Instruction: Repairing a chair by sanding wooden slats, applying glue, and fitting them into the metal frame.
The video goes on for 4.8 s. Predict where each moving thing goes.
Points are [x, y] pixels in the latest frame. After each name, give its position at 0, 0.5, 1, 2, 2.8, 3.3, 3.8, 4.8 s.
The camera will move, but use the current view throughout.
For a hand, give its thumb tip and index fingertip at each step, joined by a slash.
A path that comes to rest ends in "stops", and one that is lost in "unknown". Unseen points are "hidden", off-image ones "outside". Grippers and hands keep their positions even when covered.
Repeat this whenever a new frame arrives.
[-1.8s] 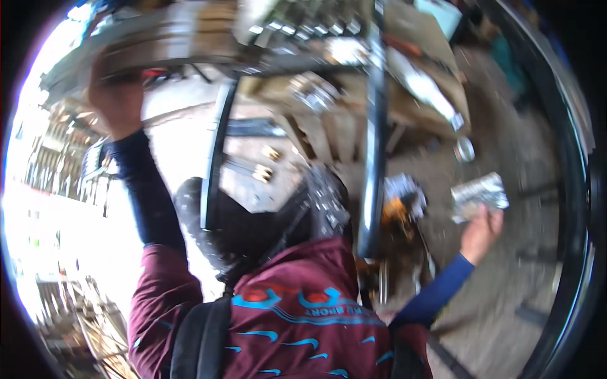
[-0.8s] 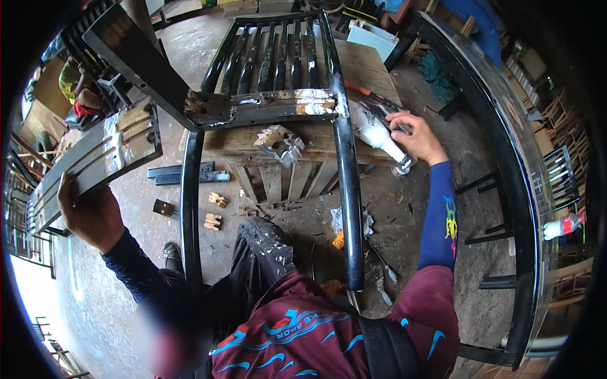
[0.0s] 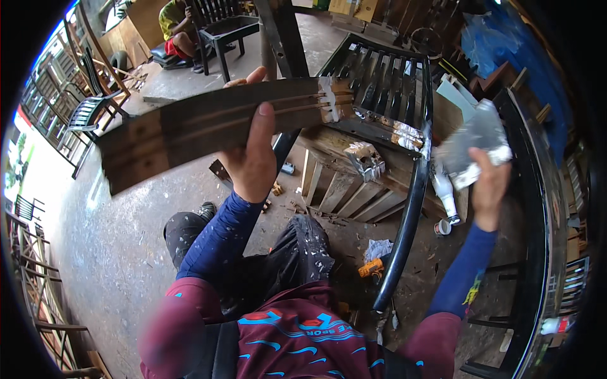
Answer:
long curved grooved wooden slat: [228, 118] [199, 148] [212, 159] [226, 107] [240, 102] [155, 126] [152, 131] [153, 135]
glue-stained flat metal scraper: [474, 144] [343, 127] [350, 117] [293, 130] [293, 144] [290, 117] [295, 111] hidden
left hand: [265, 105]/[242, 78] [258, 111]/[222, 77] [278, 120]/[238, 82] [208, 87]/[222, 87] [225, 85]/[238, 89] [207, 111]/[186, 97] [191, 119]/[175, 94] [185, 121]/[172, 103]
right hand: [474, 154]/[477, 136] [355, 160]/[340, 112] [353, 136]/[346, 88] [322, 150]/[294, 129] [322, 160]/[295, 139] [345, 136]/[305, 98] [343, 129]/[302, 90] [323, 154]/[287, 119]

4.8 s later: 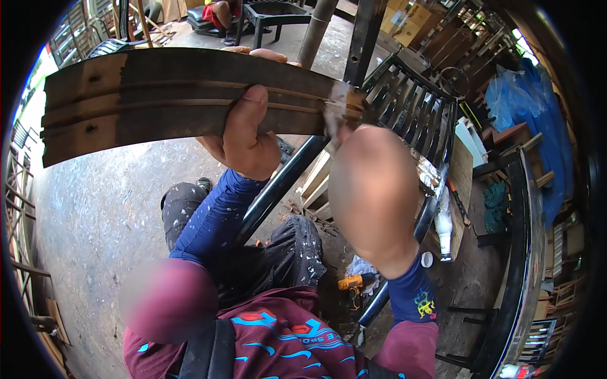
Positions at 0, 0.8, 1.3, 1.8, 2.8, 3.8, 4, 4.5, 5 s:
long curved grooved wooden slat: [209, 93] [283, 88] [283, 97] [289, 99] [281, 90] [234, 60] [227, 56] [321, 92] [329, 99]
glue-stained flat metal scraper: hidden [373, 147] [375, 152] [374, 155] [384, 165] [392, 310] [357, 328] stops
white plastic glue bottle: [443, 223] [443, 223] [443, 223] [443, 223] [443, 223] [443, 223] [443, 223] [439, 228] [524, 201]
left hand: [250, 92]/[249, 67] [252, 57]/[280, 54] [262, 60]/[280, 64] [267, 65]/[302, 69] [260, 67]/[290, 59] unknown
right hand: [373, 173]/[354, 129] [380, 176]/[368, 136] [377, 183]/[364, 149] [379, 185]/[354, 168] [382, 185]/[365, 160] [406, 309]/[403, 310] [396, 308]/[395, 313] [431, 215]/[449, 196] [524, 203]/[525, 192]

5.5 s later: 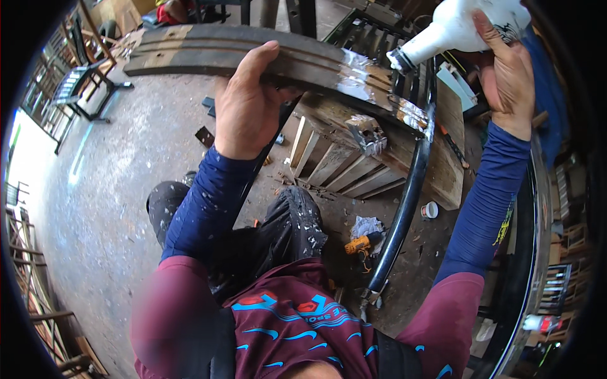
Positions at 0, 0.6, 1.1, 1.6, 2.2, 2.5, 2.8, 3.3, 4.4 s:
long curved grooved wooden slat: [270, 55] [244, 51] [244, 47] [254, 49] [256, 41] [253, 49] [270, 49] [302, 78] [381, 66]
white plastic glue bottle: [467, 26] [433, 2] [439, 4] [457, 18] [455, 45] [462, 44] [463, 55] [479, 180] [443, 276]
left hand: [262, 50]/[275, 47] [255, 45]/[265, 40] [262, 47]/[272, 38] [273, 58]/[281, 40] [265, 48]/[272, 39] [269, 46]/[278, 41] [279, 59]/[290, 49] [298, 64]/[316, 62] [382, 45]/[369, 44]
right hand: [481, 13]/[473, 2] outside [427, 10]/outside [463, 12]/[465, 3] [438, 40]/[447, 16] [441, 41]/[455, 15] [448, 60]/[465, 38] [493, 191]/[487, 176] [457, 285]/[452, 273]

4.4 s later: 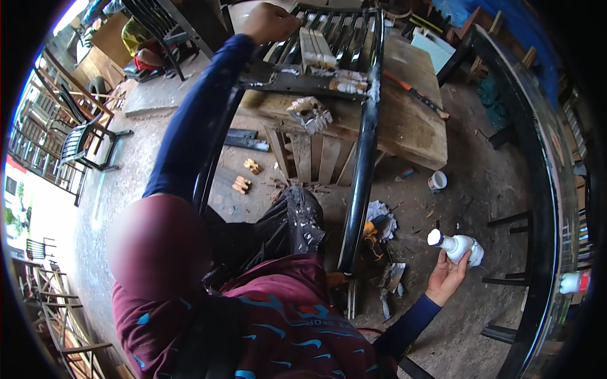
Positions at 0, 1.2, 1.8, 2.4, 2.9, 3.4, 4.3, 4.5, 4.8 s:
white plastic glue bottle: [459, 248] [450, 55] [495, 26] [460, 34] [447, 47] [422, 47] [406, 53] [412, 47] [434, 61]
short grooved wooden block: [310, 115] [350, 133] [336, 127] [364, 125] [337, 132] [341, 124] stops
left hand: [300, 29]/[292, 33] [339, 153]/[334, 135] [331, 149]/[325, 136] [360, 151]/[352, 138] [332, 150]/[327, 144] [336, 144]/[329, 138] [330, 138]/[328, 125] [322, 136]/[322, 116] [316, 128]/[321, 103]
right hand: [471, 254]/[465, 242] [461, 57]/[467, 39] [533, 26]/outside [480, 27]/[484, 13] [461, 52]/[478, 11] [423, 44]/[428, 21] [404, 62]/[413, 23] [414, 53]/[424, 10] [421, 73]/[417, 33]

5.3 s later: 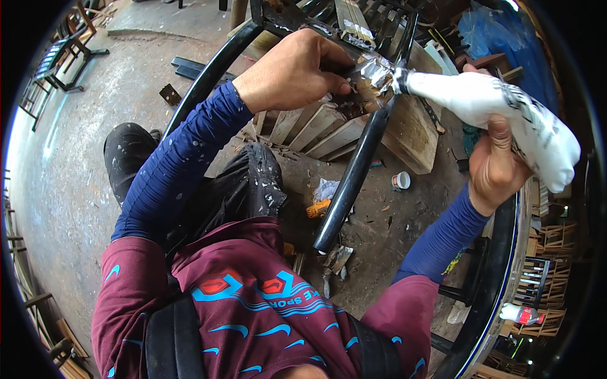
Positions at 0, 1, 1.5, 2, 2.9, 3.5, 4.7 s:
white plastic glue bottle: [500, 109] [463, 61] [497, 88] [503, 85] [504, 122] [504, 184] [325, 302]
short grooved wooden block: [370, 82] [359, 65] [355, 68] [359, 85] [359, 89] [349, 91] [264, 53]
left hand: [349, 88]/[354, 62] [346, 80]/[342, 64] [340, 82]/[337, 65] [343, 90]/[341, 75] [339, 100]/[342, 79] [321, 102]/[324, 76] [247, 48]/[260, 43]
right hand: [489, 113]/[509, 83] [475, 68]/[498, 55] [472, 70]/[489, 61] [468, 63]/[492, 52] [472, 106]/[506, 85] [486, 161]/[493, 154] [321, 278]/[328, 281]

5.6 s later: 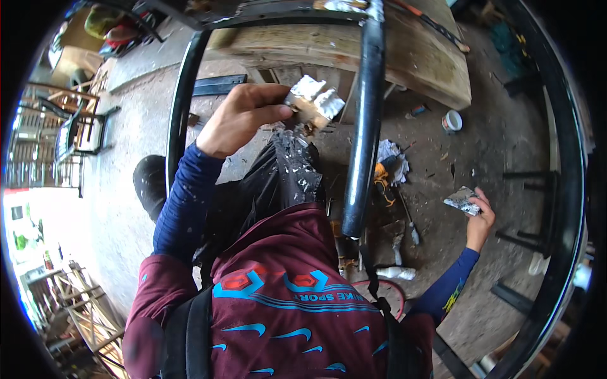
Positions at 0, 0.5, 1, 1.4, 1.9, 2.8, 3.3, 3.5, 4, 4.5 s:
glue-stained flat metal scraper: [463, 201] [487, 75] [353, 61] [353, 61] [369, 60] [320, 25] [347, 66] [357, 35] [467, 51] [447, 70]
short grooved wooden block: [314, 104] [311, 92] [318, 82] [319, 77] [300, 59] [284, 49] [286, 56] [303, 79] [289, 60] [290, 40]
left hand: [290, 112]/[291, 90] [278, 97]/[290, 69] [282, 83]/[298, 54] [281, 82]/[294, 55] [280, 77]/[285, 48] [274, 85]/[253, 60] [271, 86]/[260, 61] [272, 99]/[278, 69] [265, 81]/[268, 58] [270, 55]/[273, 44]

